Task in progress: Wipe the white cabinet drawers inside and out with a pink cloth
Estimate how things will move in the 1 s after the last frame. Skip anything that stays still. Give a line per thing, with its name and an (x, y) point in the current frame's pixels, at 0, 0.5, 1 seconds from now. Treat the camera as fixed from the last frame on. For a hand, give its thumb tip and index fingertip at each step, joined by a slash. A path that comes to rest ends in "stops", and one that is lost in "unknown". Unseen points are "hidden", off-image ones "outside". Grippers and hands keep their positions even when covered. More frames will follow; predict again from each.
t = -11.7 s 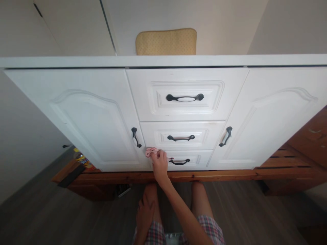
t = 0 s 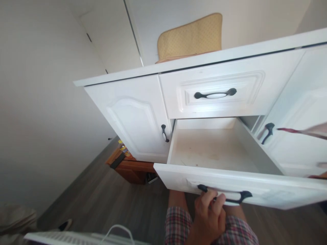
white drawer with black handle: (225, 187) (221, 175) (210, 139)
left hand: (213, 206)/(221, 196) (213, 191)/(218, 182) (209, 152)/(210, 142)

